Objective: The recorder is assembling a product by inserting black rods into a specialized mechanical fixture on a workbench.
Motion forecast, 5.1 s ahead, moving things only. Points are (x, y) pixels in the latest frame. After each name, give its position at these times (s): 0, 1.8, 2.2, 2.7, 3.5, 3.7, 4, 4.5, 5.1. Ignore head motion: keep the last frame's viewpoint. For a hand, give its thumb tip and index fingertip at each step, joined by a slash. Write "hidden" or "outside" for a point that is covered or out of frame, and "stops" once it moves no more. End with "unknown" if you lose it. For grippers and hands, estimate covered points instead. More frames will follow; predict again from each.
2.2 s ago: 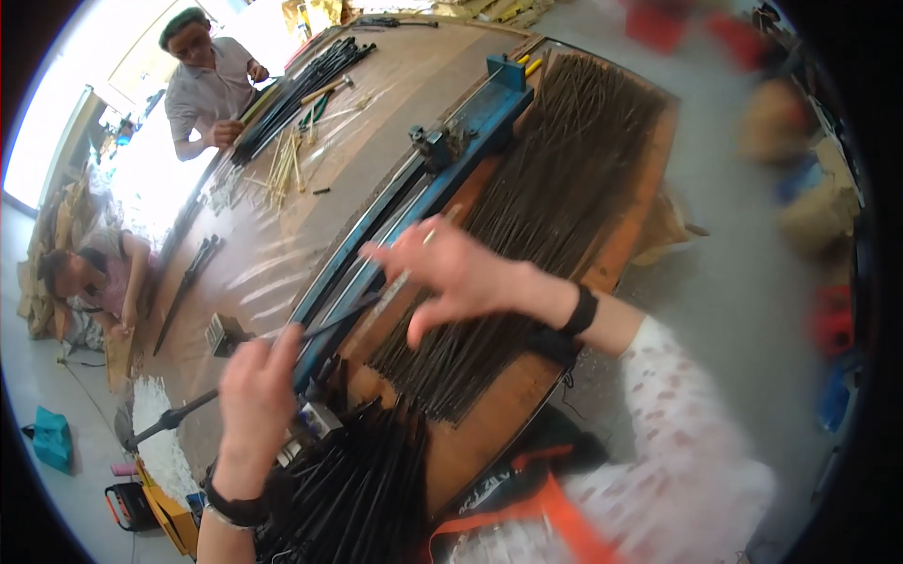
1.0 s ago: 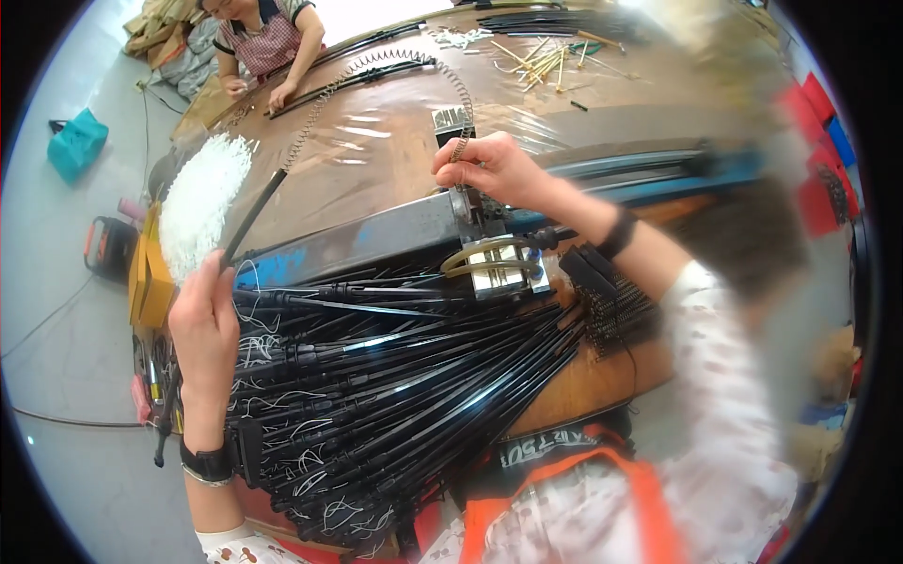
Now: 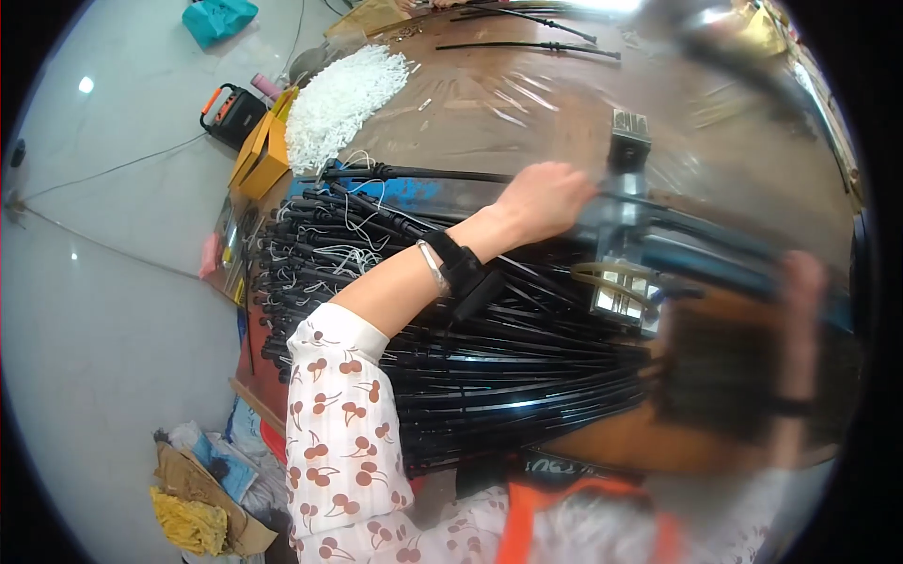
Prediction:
black umbrella shaft rod: (473, 176) (466, 147) stops
black umbrella shaft rod: hidden hidden hidden (567, 326) (749, 292) (756, 288) (750, 281) (719, 259) (510, 103)
long coil spring: hidden hidden hidden hidden (788, 358) (792, 357) (790, 349) (775, 349) (745, 78)
left hand: (584, 200)/(573, 196) (526, 288)/(523, 284) (547, 327)/(558, 318) (559, 339)/(571, 328) (718, 286)/(743, 279) (728, 288)/(747, 280) (725, 285)/(743, 279) (686, 259)/(716, 258) (500, 95)/(510, 71)
right hand: (789, 260)/(790, 261) (676, 341)/(690, 340) (661, 352)/(668, 346) (662, 362)/(668, 352) (777, 340)/(803, 318) (784, 334)/(803, 317) (788, 328)/(805, 314) (732, 356)/(781, 308) (695, 225)/(693, 217)

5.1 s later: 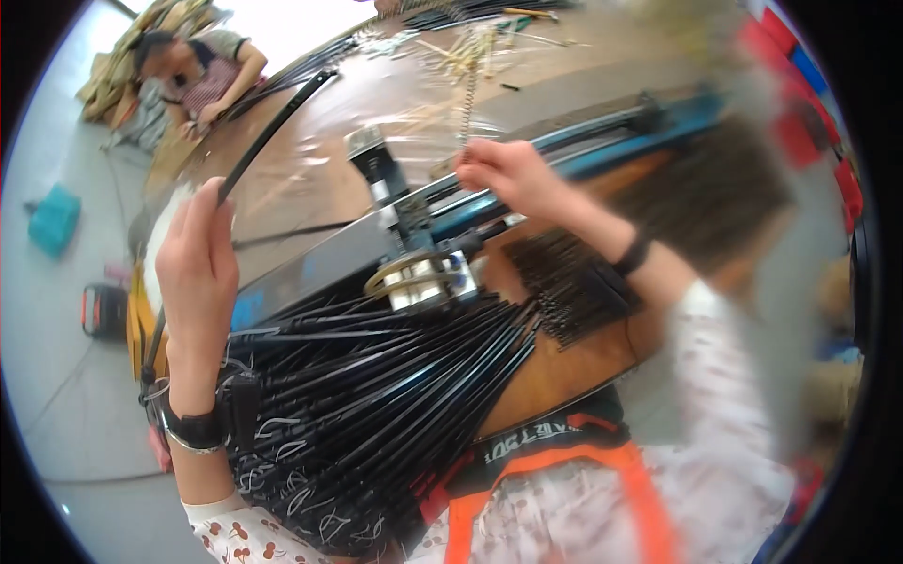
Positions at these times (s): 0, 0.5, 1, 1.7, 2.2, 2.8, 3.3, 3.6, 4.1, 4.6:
black umbrella shaft rod: (205, 226) (195, 323) (195, 330) (294, 258) (295, 267) (299, 265) (265, 224) (284, 223) stops
black umbrella shaft rod: hidden hidden hidden hidden hidden hidden hidden hidden (391, 344) (409, 352)
long coil spring: (430, 11) (268, 78) (254, 135) hidden hidden hidden hidden hidden hidden hidden
left hand: (213, 215)/(209, 192) (186, 327)/(179, 310) (193, 325)/(187, 309) (359, 223)/(359, 221) (365, 226)/(357, 233) (359, 224)/(351, 230) (297, 226)/(296, 219) (378, 337)/(380, 336) (399, 350)/(419, 321) (475, 344)/(494, 299)
right hand: (466, 170)/(462, 164) (344, 180)/(345, 178) (338, 228)/(343, 224) (601, 120)/(602, 119) (590, 153)/(570, 137) (510, 245)/(498, 228) (544, 270)/(540, 251) (552, 260)/(541, 251) (540, 298)/(538, 289) (575, 299)/(560, 273)

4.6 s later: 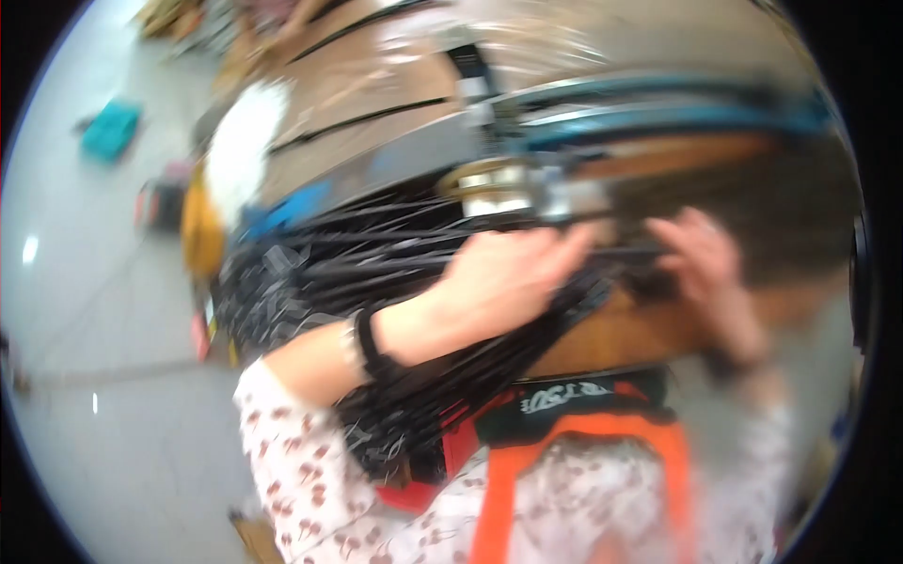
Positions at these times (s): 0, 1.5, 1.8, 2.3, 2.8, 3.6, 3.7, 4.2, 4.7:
black umbrella shaft rod: (473, 268) (350, 242) (338, 231) (331, 238) (547, 177) (479, 105) (492, 100) (409, 167) (241, 142)
long coil spring: hidden hidden hidden hidden hidden (685, 160) (679, 162) (658, 185) (486, 44)
left hand: (545, 274)/(576, 230) (388, 234)/(373, 215) (290, 232)/(275, 237) (266, 249)/(250, 233) (527, 176)/(575, 138) (501, 124)/(553, 102) (489, 124)/(539, 100) (422, 156)/(466, 131) (252, 142)/(254, 111)
right hand: (658, 254)/(650, 220) (617, 224)/(603, 179) (596, 207)/(576, 162) (569, 214)/(549, 165) (613, 190)/(633, 105) (635, 155)/(635, 108) (636, 144)/(638, 101) (575, 171)/(578, 132) (622, 128)/(619, 113)

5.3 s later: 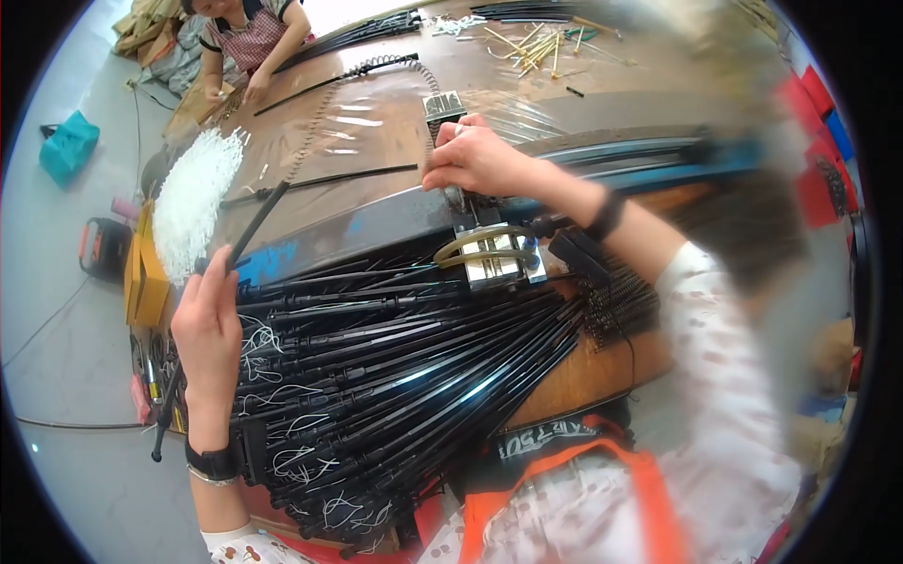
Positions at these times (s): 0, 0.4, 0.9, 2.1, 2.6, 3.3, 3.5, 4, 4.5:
black umbrella shaft rod: (209, 289) (240, 280) (304, 226) (382, 210) (377, 196) stops
black umbrella shaft rod: hidden hidden hidden hidden hidden (450, 325) (470, 315) (505, 337) (531, 253)
left hand: (227, 274)/(226, 242) (286, 245)/(293, 223) (427, 193)/(421, 188) (414, 190)/(406, 193) (354, 226)/(352, 226) (457, 338)/(499, 305) (502, 335)/(536, 303) (548, 324)/(580, 299) (570, 260)/(590, 233)
right hand: (428, 184)/(432, 177) (611, 139)/(610, 141) (659, 144)/(661, 145) (544, 240)/(539, 220) (580, 265)/(590, 254) (581, 301)/(583, 289) (589, 303)/(589, 293) (602, 312)/(592, 290) (622, 249)/(634, 238)

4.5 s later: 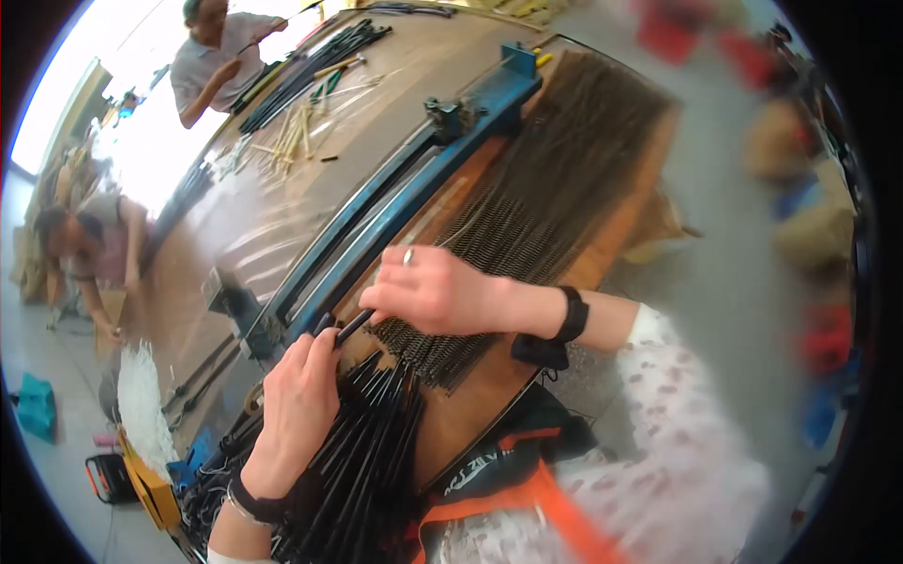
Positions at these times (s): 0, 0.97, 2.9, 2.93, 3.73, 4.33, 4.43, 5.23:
black umbrella shaft rod: (289, 384) (333, 322) (118, 449) (120, 458) (183, 409) (195, 417) (196, 416) (217, 375)
long coil spring: (444, 247) hidden (212, 200) (197, 203) hidden hidden hidden hidden
left hand: (337, 359)/(337, 329) (391, 277)/(369, 239) (137, 433)/(126, 417) (140, 439)/(128, 424) (244, 338)/(240, 337) (259, 338)/(248, 334) (262, 337)/(251, 334) (250, 346)/(248, 351)

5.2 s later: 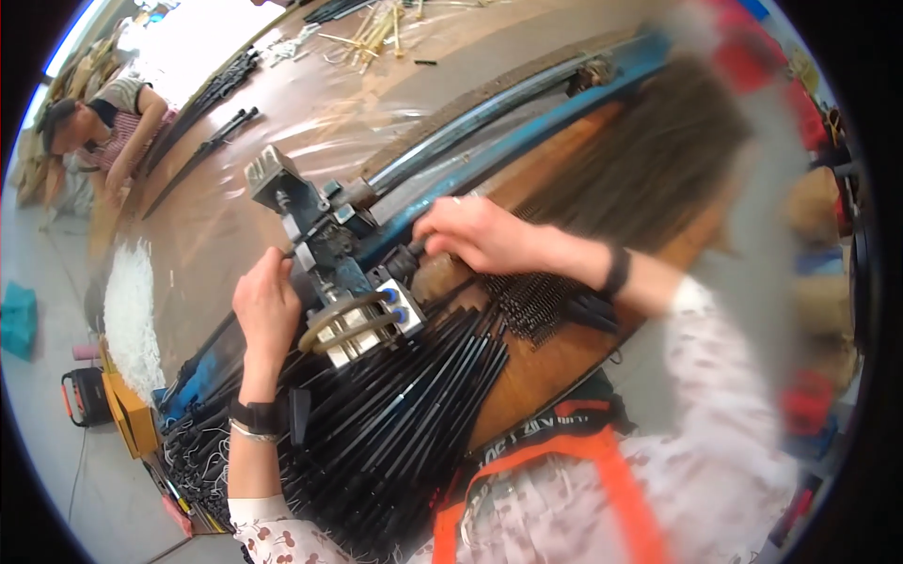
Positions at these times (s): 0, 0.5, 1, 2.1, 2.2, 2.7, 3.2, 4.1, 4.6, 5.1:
black umbrella shaft rod: (251, 296) (222, 291) (227, 282) stops
black umbrella shaft rod: hidden hidden hidden hidden hidden (435, 390) (438, 367) (365, 228) (300, 302) (120, 363)
long coil spring: hidden hidden hidden (584, 211) (588, 211) (599, 225) (628, 235) (591, 176) (586, 186) (274, 25)
left hand: (287, 261)/(283, 267) (228, 279)/(229, 269) (350, 363)/(364, 342) (444, 332)/(448, 300) (437, 328)/(438, 314) (476, 354)/(488, 323) (496, 339)/(507, 297) (413, 225)/(446, 187) (362, 275)/(389, 238) (124, 363)/(111, 343)
right hand: (431, 250)/(423, 236) (497, 257)/(498, 235) (500, 238)/(490, 233) (514, 301)/(503, 282) (514, 300)/(505, 280) (525, 325)/(529, 303) (555, 296)/(552, 272) (539, 212)/(535, 124) (477, 243)/(461, 194) (308, 214)/(305, 206)

